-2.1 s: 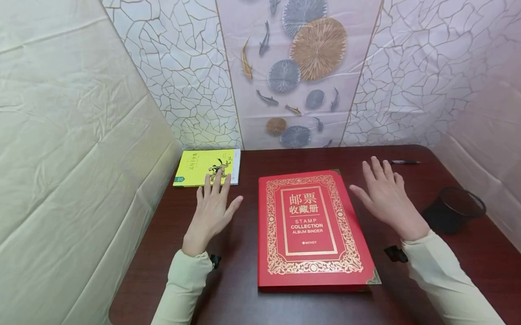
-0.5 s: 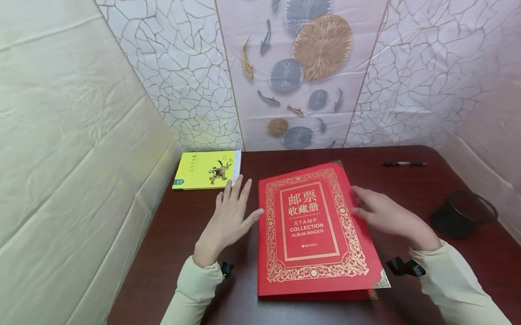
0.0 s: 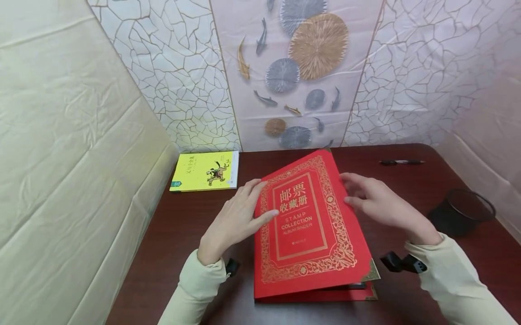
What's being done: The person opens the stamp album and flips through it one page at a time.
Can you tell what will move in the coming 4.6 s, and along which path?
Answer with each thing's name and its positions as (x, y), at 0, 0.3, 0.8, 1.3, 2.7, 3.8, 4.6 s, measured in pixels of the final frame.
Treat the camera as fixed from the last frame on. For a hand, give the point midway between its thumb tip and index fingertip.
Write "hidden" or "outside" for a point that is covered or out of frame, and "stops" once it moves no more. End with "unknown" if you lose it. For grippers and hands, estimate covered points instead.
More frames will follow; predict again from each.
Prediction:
red stamp album cover: (306, 222) (302, 219) (291, 221) (280, 223) (251, 214) (220, 221) (203, 227)
left hand: (277, 199) (287, 195) (304, 191) (297, 186) (265, 195) (210, 215) (175, 228)
right hand: (343, 189) (335, 181) (317, 174) (298, 183) (309, 182) (319, 196) (321, 205)

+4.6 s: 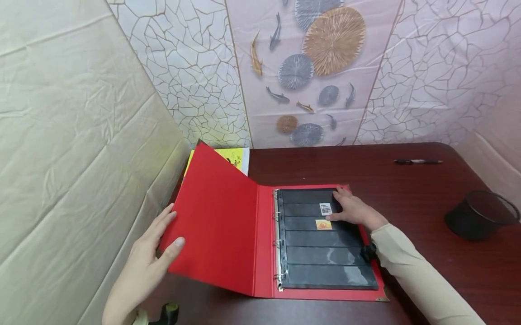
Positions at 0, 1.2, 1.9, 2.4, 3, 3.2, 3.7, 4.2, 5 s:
red stamp album cover: (215, 223) (211, 232) (212, 239) stops
left hand: (189, 223) (175, 243) (180, 254) (189, 260) (204, 265) (208, 264) (213, 258) (232, 247) (249, 253)
right hand: (333, 204) (339, 204) (339, 206) (339, 207) (338, 202) (339, 199) (345, 195) (354, 197) (355, 210)

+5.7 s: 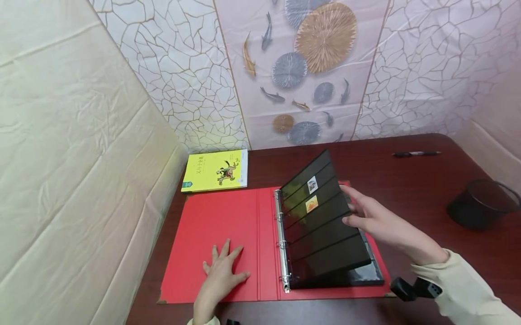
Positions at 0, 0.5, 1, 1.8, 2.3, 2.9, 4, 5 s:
black album page with white and orange stamps: (319, 223) (313, 220) (309, 219) (297, 222) (286, 224) (268, 221) (259, 222) (246, 228)
right hand: (343, 200) (332, 195) (324, 190) (302, 192) (287, 195) (266, 198) (326, 191) (336, 202)

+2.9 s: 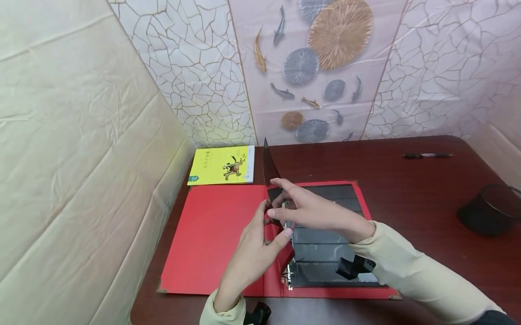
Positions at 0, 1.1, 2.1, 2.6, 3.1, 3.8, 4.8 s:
black album page with white and orange stamps: (275, 219) (269, 219) (258, 222) (252, 227) (251, 232) (250, 236) (246, 233)
black album page with orange and grey-blue stamps: (332, 240) (332, 240) (332, 240) (332, 240) (343, 232) (340, 234) (334, 228)
left hand: (283, 210) (261, 215) (229, 225) (221, 232) (221, 240) (222, 250) (234, 262)
right hand: (275, 196) (335, 191) (343, 202) (344, 202) (344, 204) (343, 205) (353, 198)

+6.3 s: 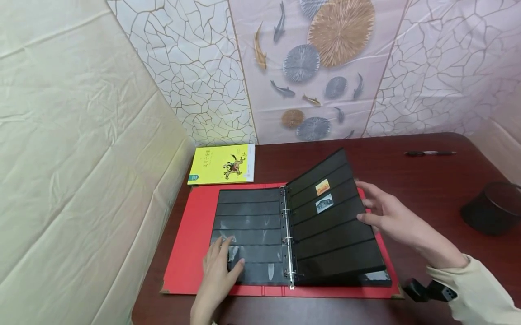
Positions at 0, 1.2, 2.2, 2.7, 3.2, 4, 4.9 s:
black album page with orange and grey-blue stamps: (331, 221) (315, 217) (295, 223) (279, 219) (273, 215) (259, 218) (249, 228)
left hand: (244, 247) (276, 219) (290, 201) (286, 203) (276, 205) (246, 213) (231, 225)
right hand: (358, 197) (329, 184) (290, 186) (280, 187) (302, 182) (335, 194) (342, 197)

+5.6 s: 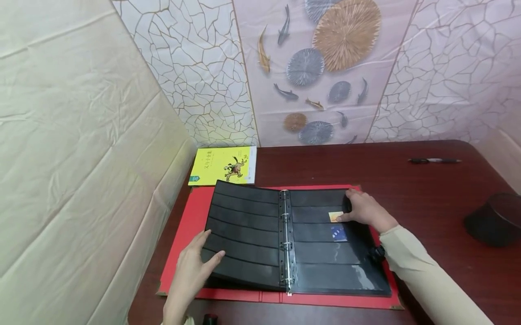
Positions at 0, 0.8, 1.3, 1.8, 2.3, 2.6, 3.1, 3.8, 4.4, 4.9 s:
black album page with orange and dark blue stamps: (335, 240) (335, 240) (335, 240) (334, 239) (334, 238) (336, 239) (336, 238) (336, 236) (334, 233) (333, 228)
left hand: (222, 240) (225, 252) (227, 257) (228, 260) stops
right hand: (344, 205) (344, 207) (345, 208) (344, 205) (345, 204) (350, 202) (357, 198) (364, 199) (366, 216) (365, 207)

